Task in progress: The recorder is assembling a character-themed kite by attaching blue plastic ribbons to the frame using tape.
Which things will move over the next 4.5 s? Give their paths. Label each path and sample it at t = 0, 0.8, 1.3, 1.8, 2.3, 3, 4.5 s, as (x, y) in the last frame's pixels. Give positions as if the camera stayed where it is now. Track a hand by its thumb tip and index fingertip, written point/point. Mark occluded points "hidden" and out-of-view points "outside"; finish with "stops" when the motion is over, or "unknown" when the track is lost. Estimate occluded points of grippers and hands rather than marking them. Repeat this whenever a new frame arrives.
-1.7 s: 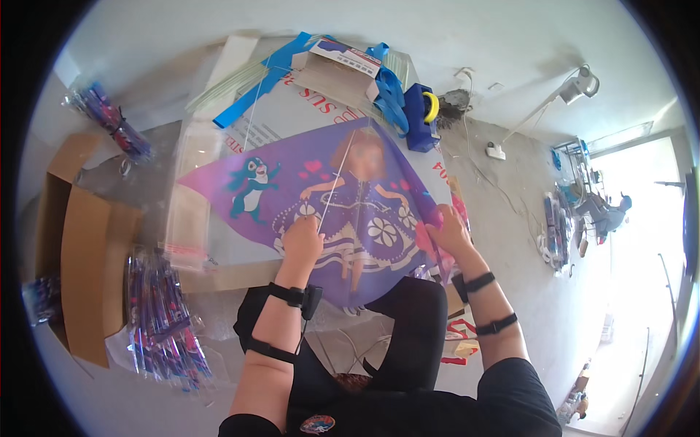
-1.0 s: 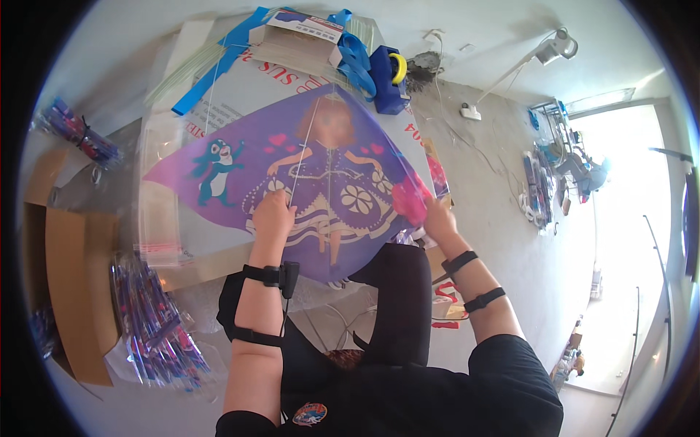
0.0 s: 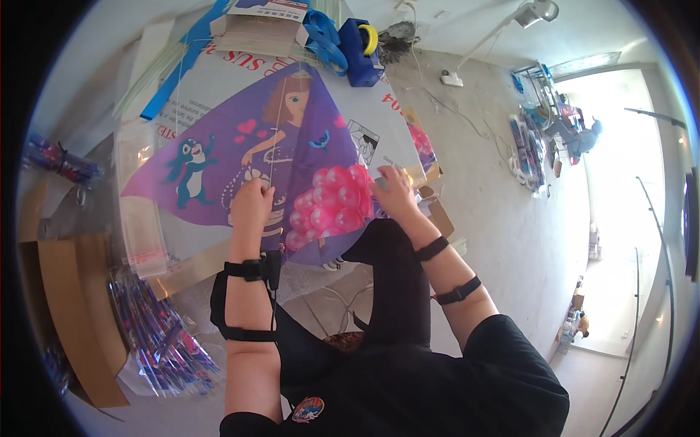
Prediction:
purple princess kite sail: (280, 162) (275, 166) (261, 170) (265, 170) (290, 186) (296, 195) (300, 198)
thin white kite rod: (273, 153) (272, 156) (270, 159) (273, 164) (288, 158) (290, 148) (255, 158)
left hand: (272, 189)/(261, 193) (270, 191)/(260, 196) (277, 200)/(266, 192) (272, 196)/(267, 192) (259, 198)/(258, 193) (241, 171)/(240, 157) (257, 163)/(250, 151)
right hand: (372, 183)/(381, 169) (355, 183)/(368, 175) (307, 205)/(311, 184) (316, 182)/(328, 180) (337, 218)/(341, 218) (357, 231)/(365, 224) (288, 144)/(288, 140)

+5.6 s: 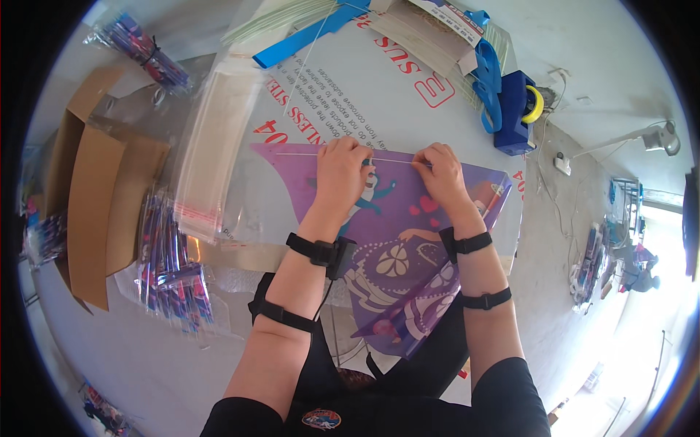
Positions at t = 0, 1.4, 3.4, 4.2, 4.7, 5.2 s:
right hand: (416, 165)/(420, 162) (421, 164)/(422, 161) (411, 163)/(413, 160) (410, 163)/(411, 158) (415, 167)/(416, 156) (412, 184)/(413, 160)

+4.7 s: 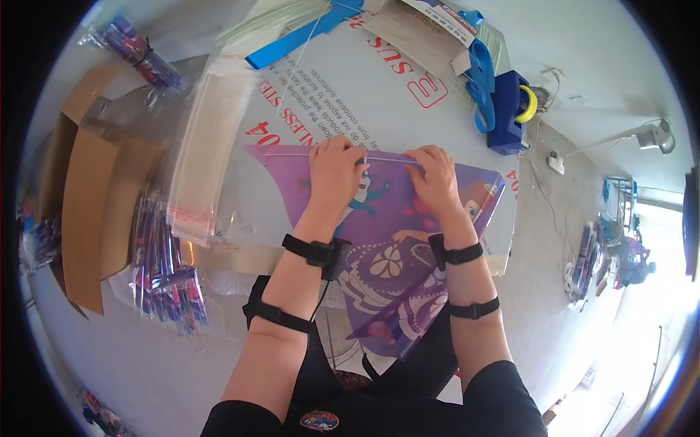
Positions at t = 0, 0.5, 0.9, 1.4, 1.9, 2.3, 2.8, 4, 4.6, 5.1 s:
right hand: (408, 168)/(409, 157) (406, 185)/(407, 161) (416, 173)/(419, 161) (423, 166)/(426, 162) (423, 166)/(425, 162) (423, 167)/(425, 164) (422, 167)/(424, 162) (464, 165)/(465, 157) (456, 183)/(451, 168) (482, 127)/(480, 119)

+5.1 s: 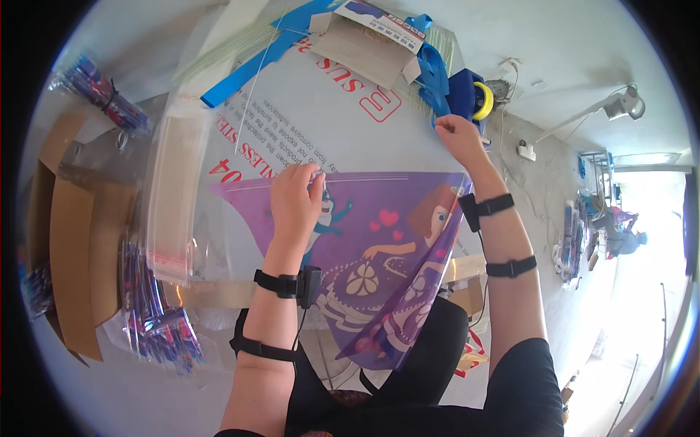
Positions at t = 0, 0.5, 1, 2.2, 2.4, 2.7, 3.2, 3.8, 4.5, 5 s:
thin white kite rod: hidden (362, 56) (395, 118) (349, 137) (348, 139) (333, 131) (337, 138) (461, 205) stops
left hand: (321, 179)/(316, 171) (324, 180)/(320, 175) (368, 190)/(365, 184) (386, 193)/(392, 194) (371, 187)/(375, 186) (362, 182)/(366, 181) (363, 183)/(366, 180) (442, 265)/(442, 266) (445, 268)/(446, 268) (447, 268)/(447, 268)
right hand: (437, 130)/(435, 123) (411, 102)/(413, 100) (438, 174)/(437, 179) (405, 228)/(403, 228) (397, 186)/(400, 182) (413, 137)/(417, 135) (428, 102)/(436, 99) (493, 165)/(492, 164) (481, 138)/(477, 135) (478, 133)/(475, 133)

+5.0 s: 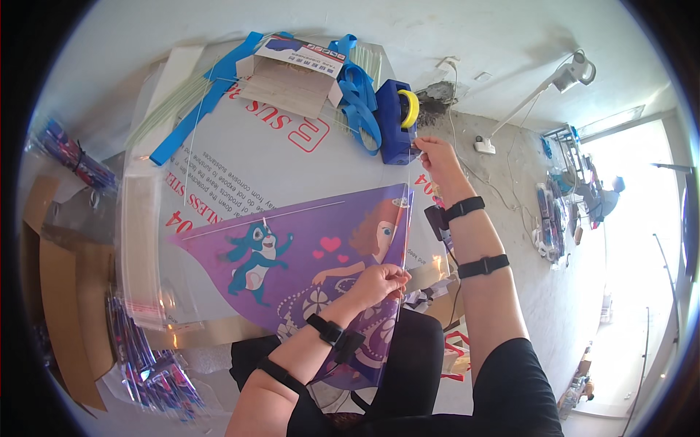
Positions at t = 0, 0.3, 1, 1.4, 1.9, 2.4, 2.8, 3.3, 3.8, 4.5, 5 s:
thin white kite rod: (408, 219) (407, 219) (404, 215) (403, 212) (402, 218) (270, 164) (243, 123) (233, 107) (250, 109) stops
strip of clear tape: (413, 143) (412, 144) (414, 242) (408, 241) (405, 237) (421, 233) (435, 230) (435, 229) (427, 233) (419, 234) (409, 235)
left hand: (405, 279)/(407, 279) (404, 279)/(406, 280) (405, 275)/(406, 277) (406, 272)/(407, 275) (400, 277)/(401, 280) (268, 209)/(270, 211) (228, 141)/(229, 139) (216, 112)/(216, 108) (393, 140)/(394, 155) (399, 152)/(393, 154) (396, 154)/(388, 158)
right hand: (415, 140)/(413, 141) (415, 141)/(414, 140) (417, 312)/(412, 316) (409, 312)/(405, 315) (410, 316)/(406, 318) (434, 317)/(430, 316) (466, 315)/(460, 317) (465, 326)/(455, 329) (444, 326)/(439, 330) (434, 329)/(435, 333) (419, 325)/(423, 327)

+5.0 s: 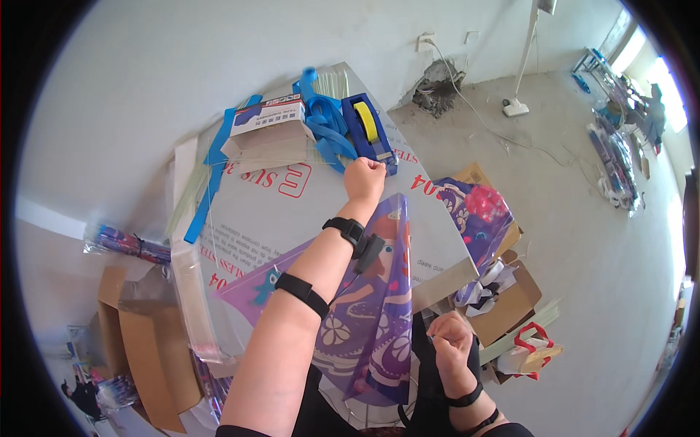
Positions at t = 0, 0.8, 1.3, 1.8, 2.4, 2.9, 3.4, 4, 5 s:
strip of clear tape: (410, 246) (253, 355) (264, 320) (267, 271) (274, 264) (279, 262) stops
left hand: (383, 164)/(377, 171) (161, 350)/(154, 344) (182, 331)/(171, 314) (201, 297)/(201, 293) (214, 292)/(213, 290) (217, 290)/(219, 291) (221, 291)/(221, 291) stops
right hand: (436, 340)/(439, 342) (381, 346)/(382, 343) (395, 296)/(394, 288) (365, 227)/(366, 223) (358, 217)/(358, 216) (355, 216)/(355, 209) (360, 217)/(361, 205) stops

